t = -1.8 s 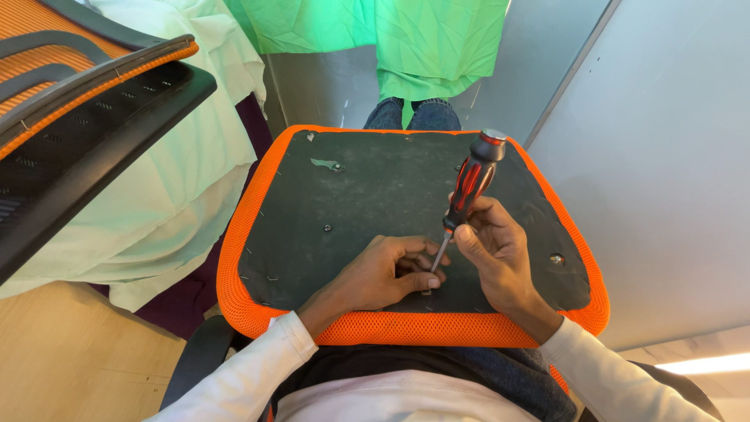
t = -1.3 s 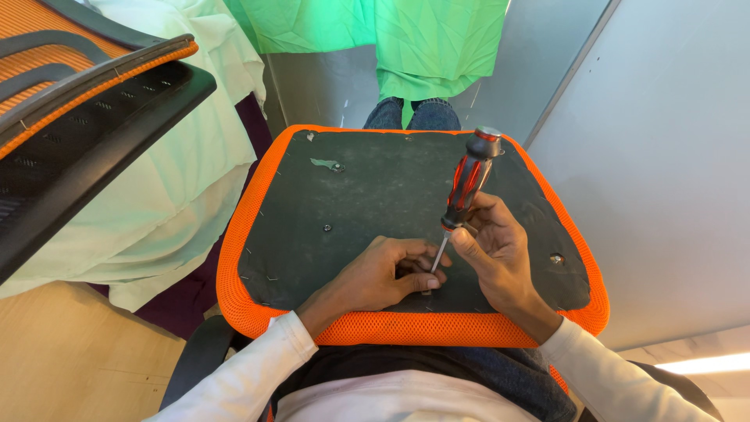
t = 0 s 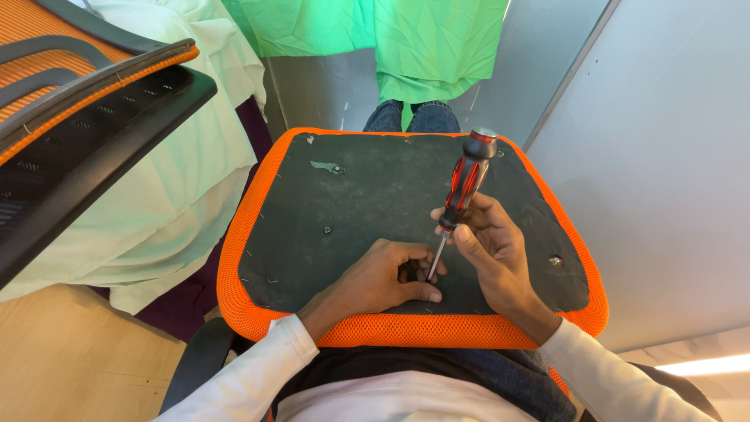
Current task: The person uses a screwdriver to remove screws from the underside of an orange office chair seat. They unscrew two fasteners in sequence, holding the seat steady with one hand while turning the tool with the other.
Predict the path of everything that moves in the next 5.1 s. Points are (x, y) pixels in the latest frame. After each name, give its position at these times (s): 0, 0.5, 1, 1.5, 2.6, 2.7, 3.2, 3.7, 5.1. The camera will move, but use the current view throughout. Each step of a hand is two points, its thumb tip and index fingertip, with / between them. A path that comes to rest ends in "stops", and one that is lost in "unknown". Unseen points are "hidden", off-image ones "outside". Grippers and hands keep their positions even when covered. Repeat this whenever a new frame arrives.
left hand: (441, 301)/(440, 278) (438, 289)/(435, 274) (437, 282)/(447, 267) (437, 285)/(447, 267) (439, 286)/(443, 269) (438, 287)/(438, 273) (434, 284)/(441, 273) (435, 285)/(443, 275) (440, 302)/(442, 285)

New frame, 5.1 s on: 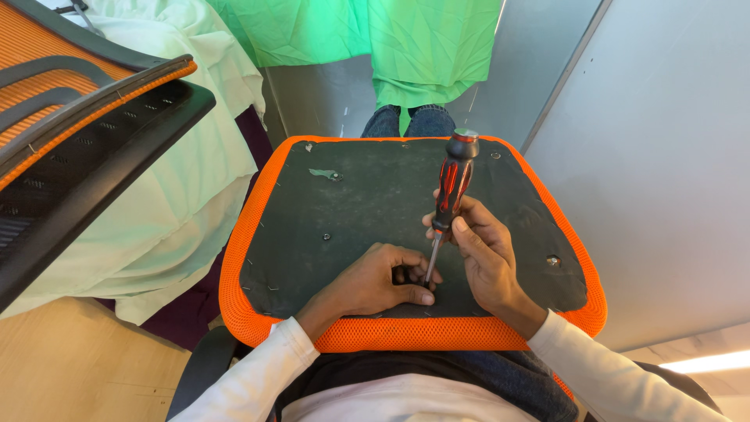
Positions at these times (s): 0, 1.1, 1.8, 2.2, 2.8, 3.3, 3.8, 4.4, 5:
left hand: (435, 302)/(437, 285) (432, 288)/(433, 279) (435, 296)/(433, 282) (434, 285)/(442, 278) stops
right hand: (462, 223)/(441, 200) (453, 228)/(439, 205) (454, 225)/(439, 214) (459, 222)/(427, 210) (452, 223)/(433, 216) (446, 230)/(422, 215) (457, 221)/(426, 221) (453, 223)/(436, 217) (447, 227)/(434, 217)

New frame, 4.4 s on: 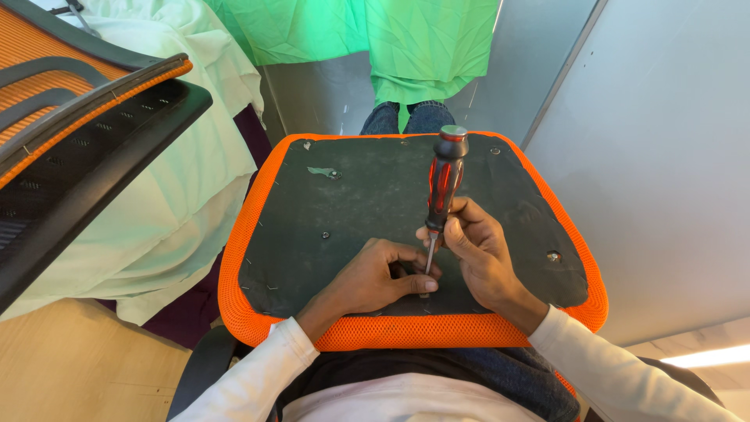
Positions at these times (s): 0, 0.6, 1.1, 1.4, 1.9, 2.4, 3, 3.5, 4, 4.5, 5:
right hand: (452, 221)/(435, 215) (446, 225)/(433, 216) (447, 227)/(424, 218) (450, 223)/(434, 212) (451, 222)/(425, 218) (452, 219)/(434, 208) (453, 217)/(421, 210) (452, 217)/(424, 215) (445, 226)/(424, 219) (450, 220)/(429, 217) (454, 222)/(413, 220)

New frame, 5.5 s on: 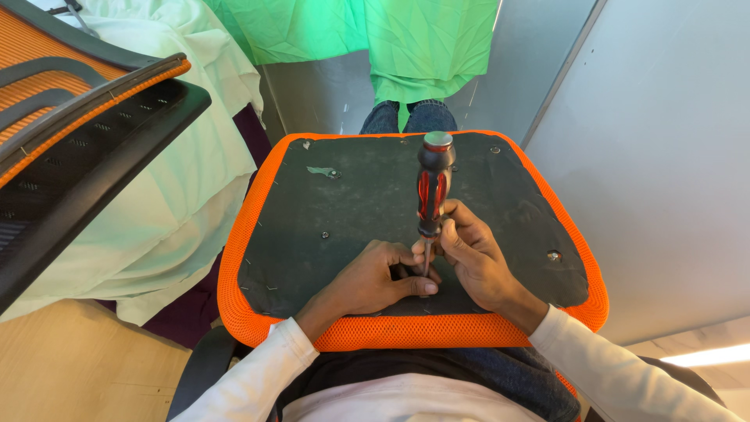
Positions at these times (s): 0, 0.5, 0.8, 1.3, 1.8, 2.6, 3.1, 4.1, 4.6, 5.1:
red and black screwdriver: (431, 206) (434, 204) (434, 204) (442, 201) (435, 202) (442, 196) (450, 197) (457, 195) (442, 197) (437, 201)
right hand: (447, 222)/(429, 221) (453, 223)/(426, 224) (452, 222)/(431, 220) (424, 243)/(426, 217) (430, 242)/(420, 212) (446, 227)/(420, 214) (452, 222)/(422, 206) (456, 215)/(429, 198) (457, 217)/(425, 211) (450, 222)/(424, 215)

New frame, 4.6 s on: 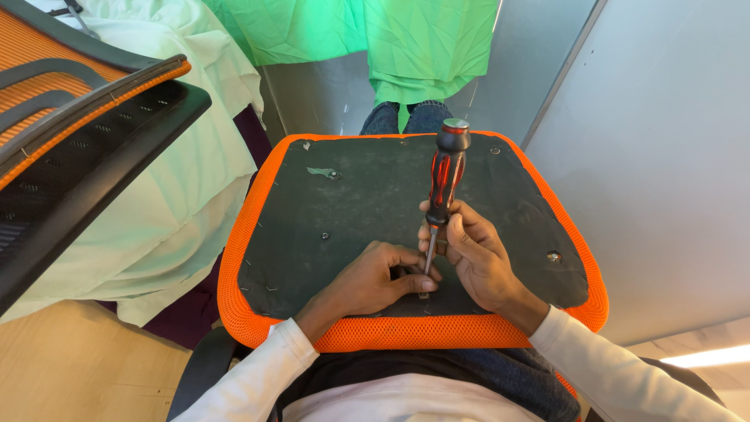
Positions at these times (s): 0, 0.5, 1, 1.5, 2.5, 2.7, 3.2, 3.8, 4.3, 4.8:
right hand: (457, 217)/(425, 211) (450, 223)/(424, 215) (434, 238)/(417, 215) (449, 233)/(417, 213) (451, 224)/(436, 217) (455, 222)/(422, 212) (444, 228)/(432, 210) (447, 223)/(434, 186) (443, 210)/(455, 149) (451, 195)/(467, 105)

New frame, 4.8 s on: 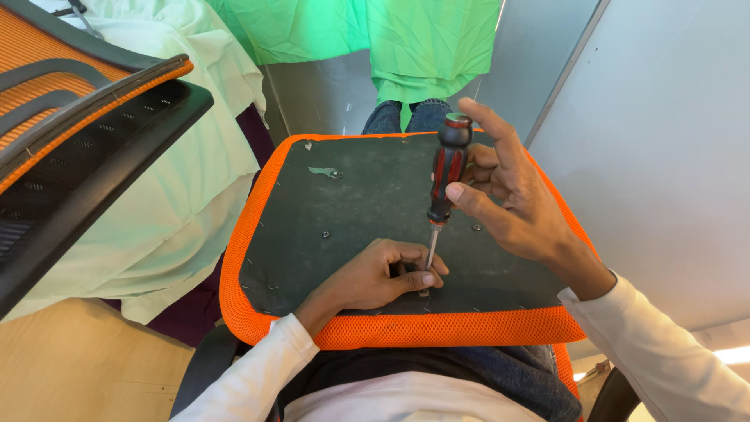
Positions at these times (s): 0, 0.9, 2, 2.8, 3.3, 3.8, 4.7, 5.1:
left hand: (437, 279)/(442, 275) (437, 292)/(431, 282) (436, 299)/(431, 284) (434, 302)/(431, 285) (436, 298)/(430, 281) (433, 295)/(430, 281) (431, 293)/(440, 278) (434, 291)/(430, 278)
right hand: (450, 193)/(466, 102) (442, 182)/(458, 111) (439, 202)/(456, 119) (462, 187)/(464, 116) (442, 194)/(460, 112) (438, 197)/(465, 111) (452, 192)/(460, 113) (441, 199)/(459, 116)

